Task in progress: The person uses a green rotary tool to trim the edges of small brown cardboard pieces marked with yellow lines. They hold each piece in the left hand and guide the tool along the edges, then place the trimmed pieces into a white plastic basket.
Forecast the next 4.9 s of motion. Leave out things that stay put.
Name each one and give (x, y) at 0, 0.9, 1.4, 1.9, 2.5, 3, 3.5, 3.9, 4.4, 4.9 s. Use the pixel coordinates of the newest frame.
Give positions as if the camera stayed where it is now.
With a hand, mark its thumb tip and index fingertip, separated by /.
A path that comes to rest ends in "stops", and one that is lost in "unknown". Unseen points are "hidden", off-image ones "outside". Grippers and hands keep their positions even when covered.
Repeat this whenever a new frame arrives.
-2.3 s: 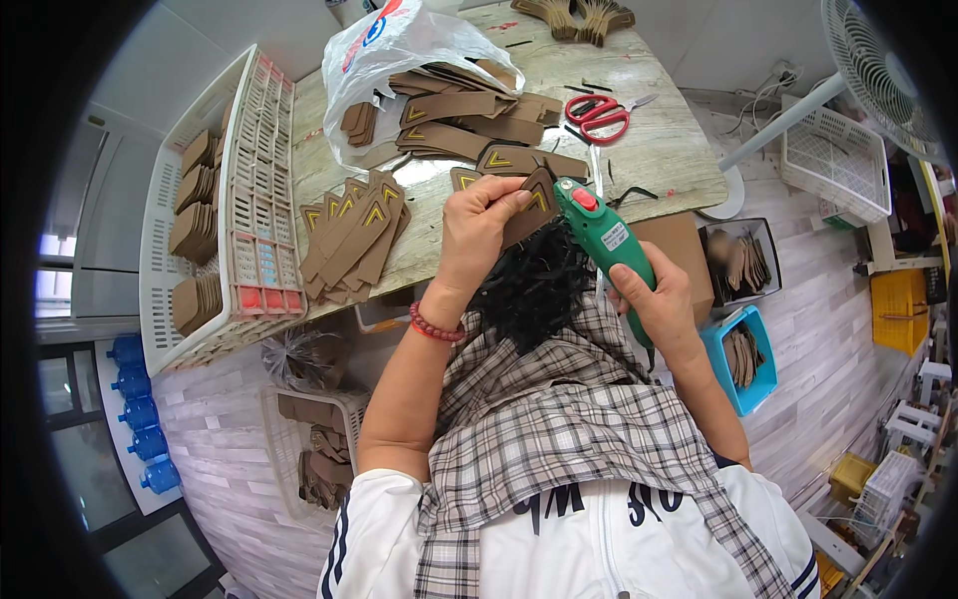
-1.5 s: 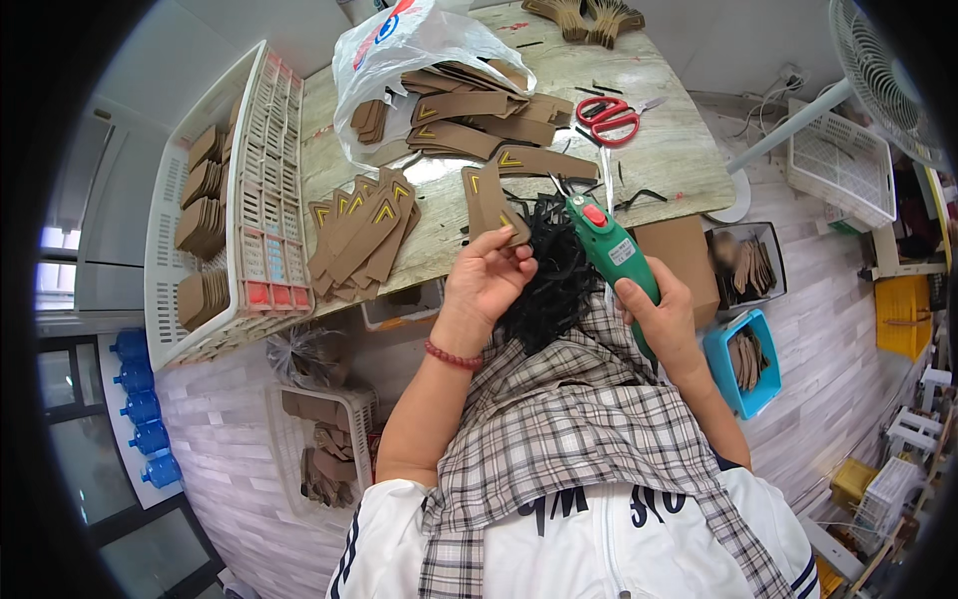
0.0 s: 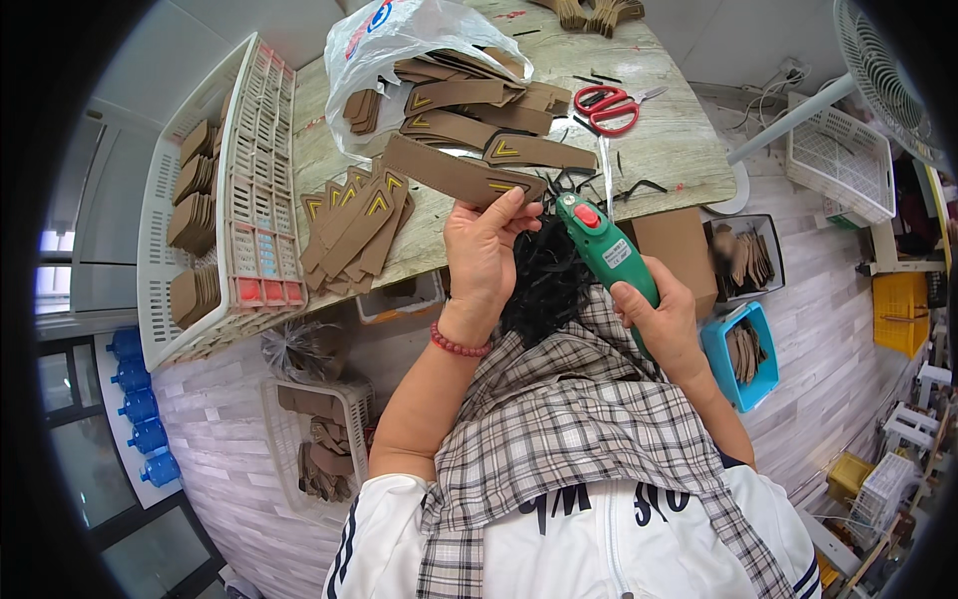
green electric trimming tool: (611, 256) (615, 254) (613, 259) (610, 263) (613, 264) (612, 264) (609, 261) (606, 259) (615, 234) (594, 246)
brown strip with yellow chevron: (461, 174) (465, 180) (458, 157) (463, 160) (463, 156) (467, 156) (471, 162) (480, 174) (339, 210) (339, 210)
left hand: (512, 191)/(508, 181) (522, 194)/(519, 186) (514, 196)/(507, 188) (514, 203)/(508, 194) (515, 200)/(507, 190) (518, 203)/(511, 191) (524, 211)/(518, 199) (532, 223)/(528, 213) (429, 188)/(430, 190) (468, 177)/(455, 174)

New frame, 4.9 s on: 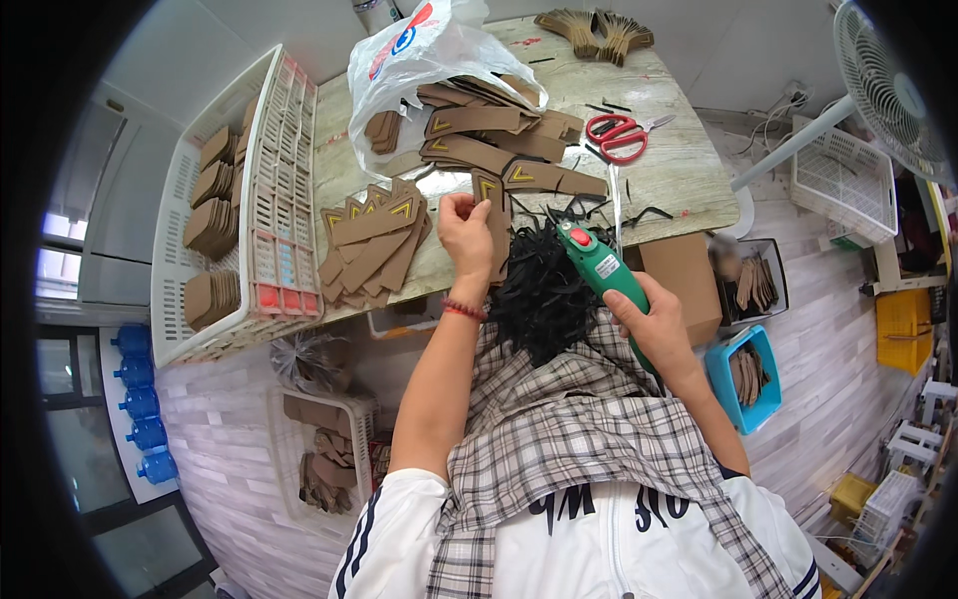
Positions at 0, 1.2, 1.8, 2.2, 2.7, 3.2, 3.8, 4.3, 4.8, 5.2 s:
brown strip with yellow chevron: (493, 222) (553, 250) (532, 228) (538, 244) (509, 244) (451, 243) (388, 243) stops
brown strip with yellow chevron: hidden (496, 199) (496, 199) (496, 199) (496, 199) (496, 199) (506, 226) (553, 227) (558, 250) (535, 226)
left hand: (485, 200)/(472, 197) (538, 213)/(542, 211) (523, 211)/(532, 207) (535, 225)/(542, 224) (519, 226)/(519, 221) (442, 196)/(432, 194) (487, 200)/(484, 194) (525, 200)/(523, 199) (541, 215)/(541, 212) (523, 207)/(526, 197)

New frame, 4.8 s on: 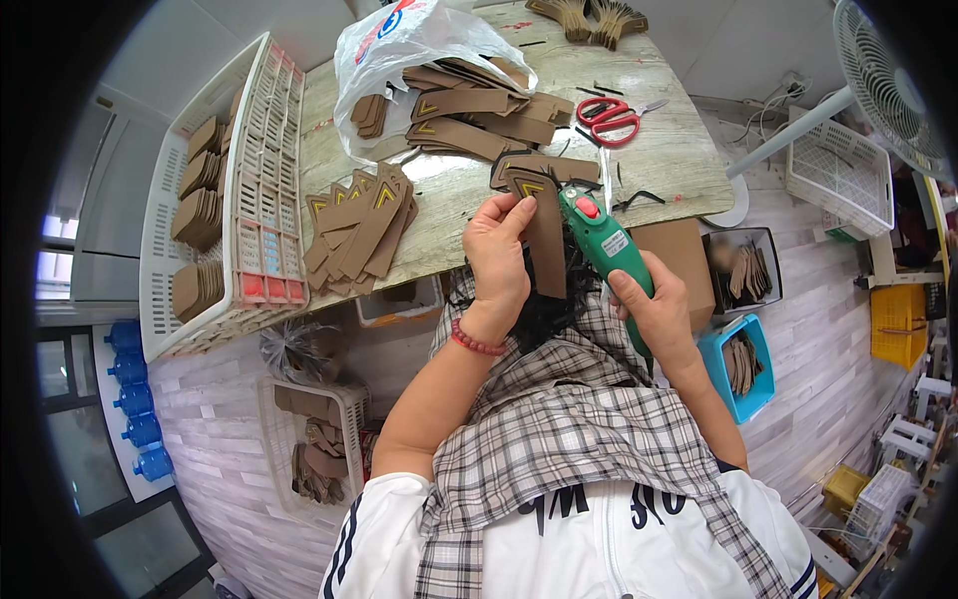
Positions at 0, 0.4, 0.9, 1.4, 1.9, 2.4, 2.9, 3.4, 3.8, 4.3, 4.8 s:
green electric trimming tool: (609, 246) (606, 253) (609, 250) (597, 255) (595, 261) (595, 263) (608, 258) (612, 255) (606, 251) (594, 248) (598, 245)
brown strip with yellow chevron: (543, 232) (519, 207) (529, 223) (490, 219) (478, 213) (486, 224) (366, 246) stops
brown strip with yellow chevron: (557, 168) (557, 168) (557, 168) (557, 168) (557, 168) (557, 168) (557, 168) (535, 147) (464, 169) (467, 196) (493, 181)
left hand: (528, 197)/(528, 195) (508, 189)/(512, 179) (525, 204)/(532, 193) (490, 202)/(495, 193) (479, 197)/(481, 188) (490, 206)/(494, 201) (447, 183)/(423, 167) (506, 184)/(497, 181) (447, 173)/(444, 160) (462, 168)/(457, 170) (488, 157)/(484, 149)
right hand: (611, 275)/(612, 265) (609, 285)/(610, 272) (612, 282)/(613, 267) (602, 287)/(606, 266) (602, 293)/(604, 276) (604, 296)/(604, 278) (610, 286)/(611, 273) (613, 281)/(614, 273) (608, 279)/(610, 270) (596, 276)/(602, 265) (599, 271)/(602, 261)

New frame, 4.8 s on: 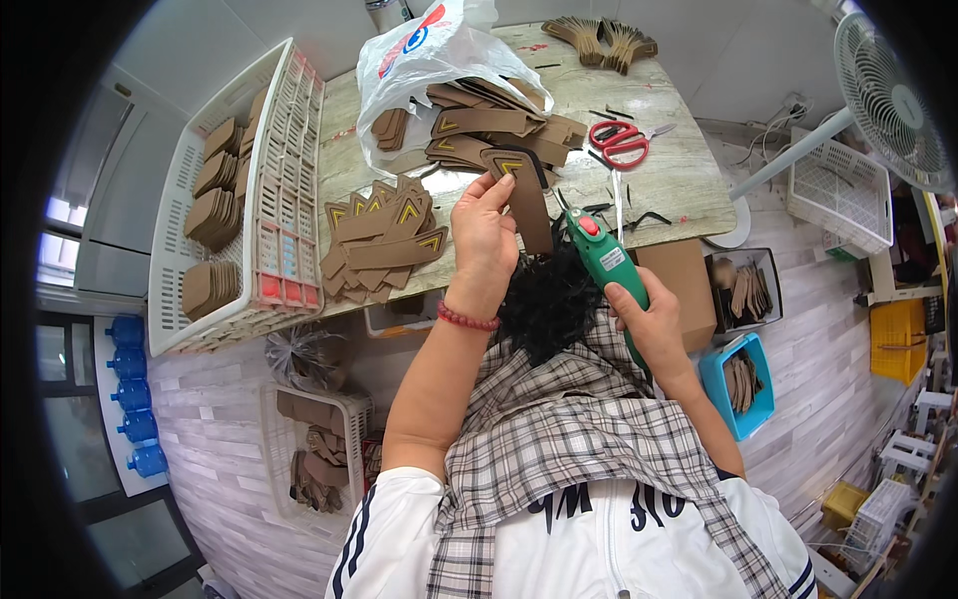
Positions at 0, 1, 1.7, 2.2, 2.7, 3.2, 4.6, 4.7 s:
green electric trimming tool: (608, 262) (619, 257) (620, 255) (622, 259) (625, 263) (625, 260) (632, 273) (632, 273)
brown strip with yellow chevron: (527, 198) (557, 217) (550, 229) (562, 240) (545, 214) (548, 229) (529, 177) (522, 178)
left hand: (507, 175)/(504, 168) (535, 188)/(533, 185) (539, 192)/(539, 190) (544, 199)/(546, 194) (534, 192)/(536, 181) (548, 210)/(548, 201) (538, 216)/(540, 213) (537, 214)/(540, 211)

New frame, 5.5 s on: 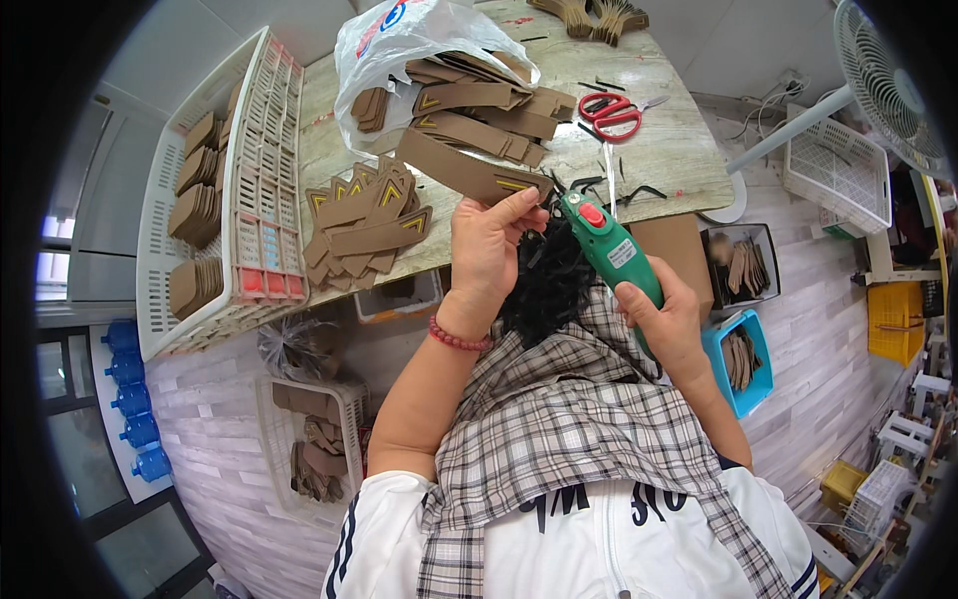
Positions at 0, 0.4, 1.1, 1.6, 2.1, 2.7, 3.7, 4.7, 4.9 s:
green electric trimming tool: (615, 253) (613, 259) (613, 251) (610, 244) (601, 237) (608, 240) hidden (613, 237) (615, 241)
brown strip with yellow chevron: (472, 171) (465, 151) (339, 207) (339, 207) (339, 207) (339, 207) (339, 207) (339, 207) hidden
brown strip with yellow chevron: (463, 96) (463, 96) (463, 96) (480, 88) (493, 172) (538, 195) (507, 187) (502, 216) (387, 189)
left hand: (528, 190)/(528, 183) (525, 197)/(520, 186) (427, 149)/(424, 147) (451, 113)/(436, 113) (455, 145)/(454, 139) (500, 156)/(499, 157) (503, 156)/(505, 145) (512, 184)/(518, 175) (403, 150)/(391, 136)
right hand: (617, 286)/(621, 266) (617, 292)/(623, 268) (616, 282)/(619, 268) (614, 274)/(618, 261) (602, 271)/(609, 252) (611, 271)/(614, 256) unknown

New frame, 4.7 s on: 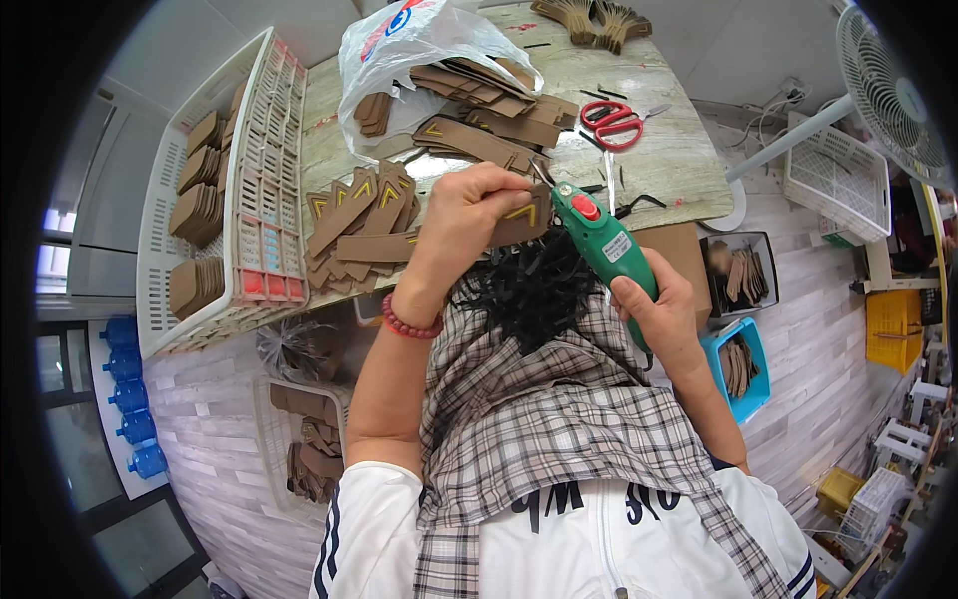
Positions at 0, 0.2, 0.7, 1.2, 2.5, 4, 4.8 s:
brown strip with yellow chevron: (501, 225) (387, 194) (358, 216) stops
brown strip with yellow chevron: (472, 141) (472, 141) (487, 150) (496, 187) (522, 186) (526, 187) (529, 213)
brown strip with yellow chevron: hidden hidden hidden (506, 197) hidden (490, 159) (490, 159)
left hand: (512, 192)/(518, 184) (405, 155)/(392, 142) (472, 147)/(449, 134) (476, 175)/(481, 135) (496, 150)/(489, 148) (516, 170)/(522, 161) (529, 194)/(532, 188)

